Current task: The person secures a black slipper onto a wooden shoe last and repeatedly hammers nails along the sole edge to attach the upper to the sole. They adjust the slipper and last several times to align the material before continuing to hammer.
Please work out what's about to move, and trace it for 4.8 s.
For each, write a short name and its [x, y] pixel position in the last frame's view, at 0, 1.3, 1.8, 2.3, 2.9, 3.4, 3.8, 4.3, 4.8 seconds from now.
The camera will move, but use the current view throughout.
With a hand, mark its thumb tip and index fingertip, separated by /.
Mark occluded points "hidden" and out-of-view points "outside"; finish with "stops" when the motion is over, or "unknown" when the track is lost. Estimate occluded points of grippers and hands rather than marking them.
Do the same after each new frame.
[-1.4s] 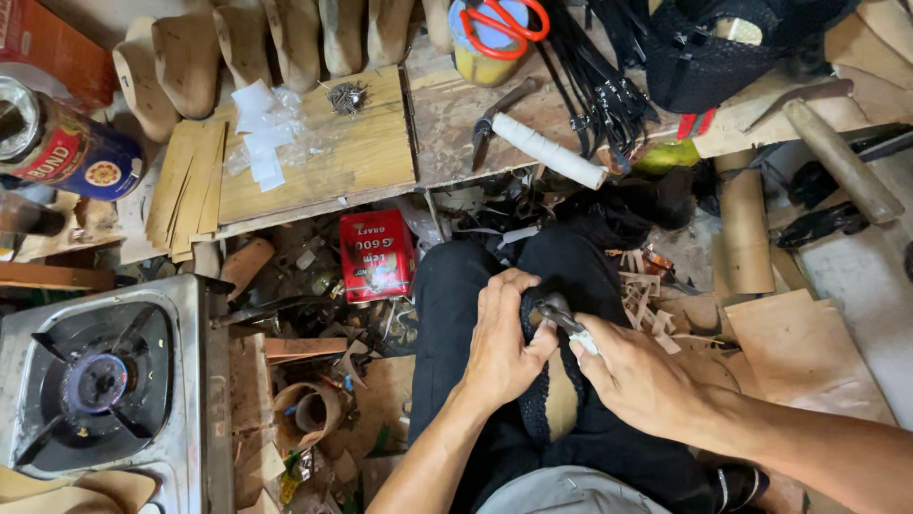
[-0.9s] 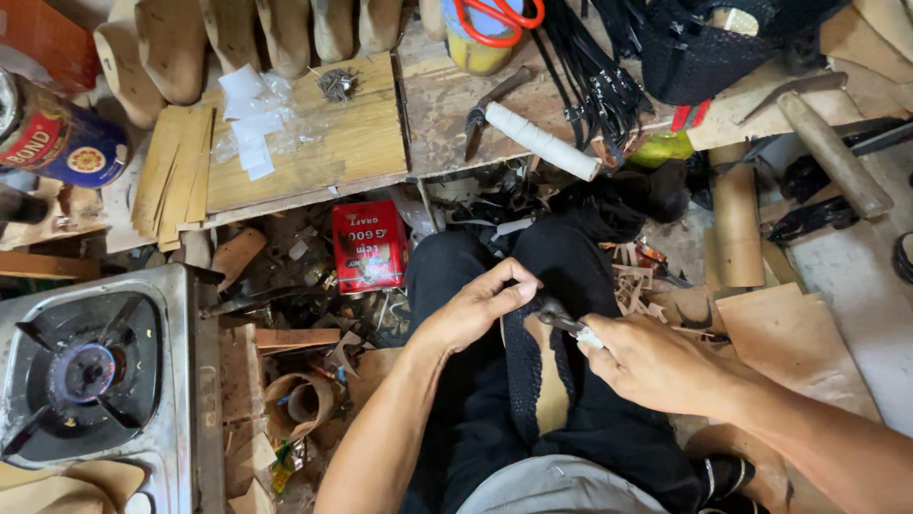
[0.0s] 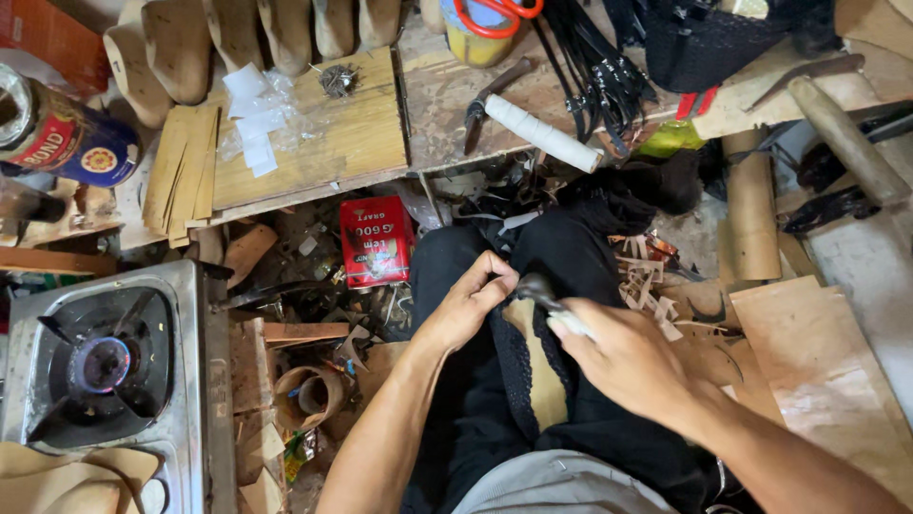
black slipper on wooden shoe last: [535, 366] [547, 347] [548, 352] [552, 356] [553, 361] stops
pincer pliers with white wrapped handles: [565, 316] [593, 320] [589, 318] [603, 321] [599, 327] [597, 339] [603, 343] [598, 349] [583, 335]
left hand: [509, 283]/[510, 283] [555, 307]/[543, 248] [556, 305]/[559, 245] [569, 307]/[567, 251] [561, 304]/[568, 262] [556, 316]/[562, 271] [554, 326]/[568, 269] [550, 317]/[566, 278] [543, 321]/[556, 278]
right hand: [571, 339]/[573, 324] [592, 338]/[581, 294] [606, 335]/[589, 285] [624, 347]/[604, 288] [610, 351]/[599, 297] [600, 362]/[591, 320] [610, 364]/[597, 315] [595, 361]/[592, 327] [577, 342]/[589, 340]

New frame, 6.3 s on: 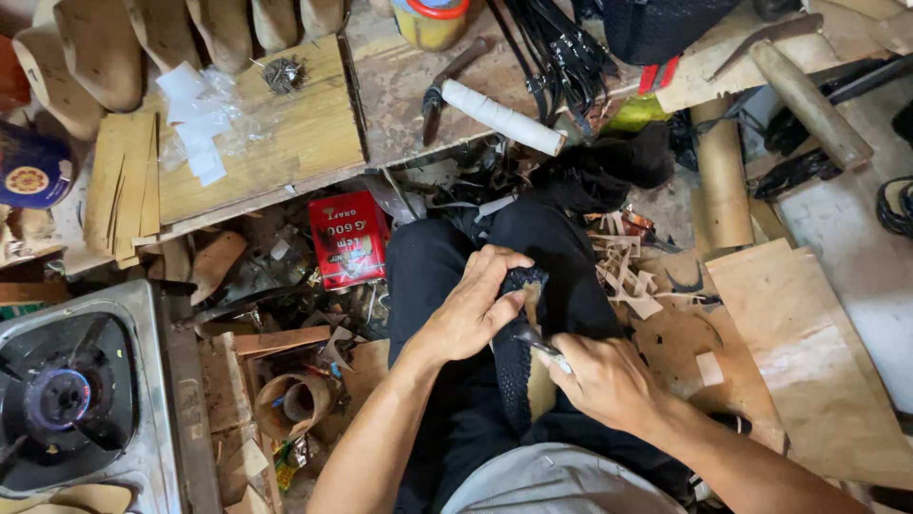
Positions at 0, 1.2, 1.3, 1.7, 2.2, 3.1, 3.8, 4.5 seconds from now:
black slipper on wooden shoe last: [524, 354] [517, 351] [518, 355] [515, 347] [517, 341] [511, 340] [440, 266] [438, 269]
pincer pliers with white wrapped handles: [552, 354] [595, 386] [545, 348] [570, 338] [551, 315] [567, 345] [490, 303] [484, 298]
left hand: [518, 300]/[526, 264] [502, 291]/[507, 257] [504, 291]/[509, 261] [481, 266]/[503, 254] [485, 260]/[508, 251] [471, 258]/[495, 251] [426, 278]/[416, 244] [430, 293]/[419, 260]
right hand: [550, 364]/[562, 360] [565, 379]/[567, 362] [548, 355]/[558, 351] [557, 351]/[564, 342] [546, 333]/[560, 329] [550, 350]/[556, 336] [491, 321]/[493, 319] [512, 315]/[477, 269]

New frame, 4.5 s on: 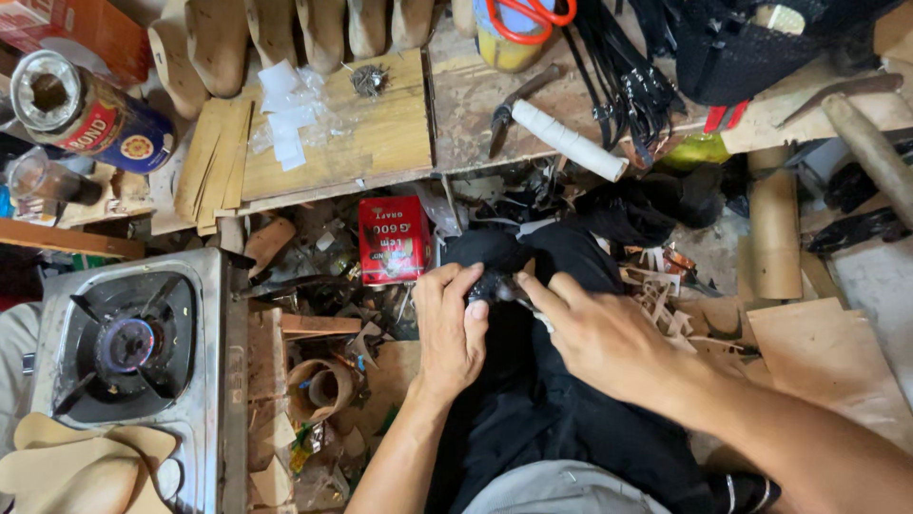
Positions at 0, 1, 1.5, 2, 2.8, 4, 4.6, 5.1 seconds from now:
black slipper on wooden shoe last: [495, 278] [490, 295] [493, 305] [489, 309] [532, 266] [530, 265] [534, 274] [531, 272]
pincer pliers with white wrapped handles: [536, 311] [520, 355] [511, 380] [511, 376] [590, 398] stops
hammer with white wrapped handle: [552, 131] [552, 131] [552, 131] [552, 131] [552, 131] [552, 131] [548, 136] [577, 228]
left hand: [484, 300]/[478, 267] [486, 328]/[480, 289] [471, 336]/[471, 299] [449, 331]/[456, 306] [464, 282]/[478, 268] [473, 274]/[480, 259] [493, 316]/[483, 275] [485, 292]/[478, 277]
right hand: [558, 333]/[528, 283] [524, 372]/[517, 330] [507, 384]/[492, 376] [515, 388]/[506, 365] [485, 297]/[481, 284] [498, 294]/[486, 275] [552, 169]/[553, 134] [557, 248]/[575, 192]

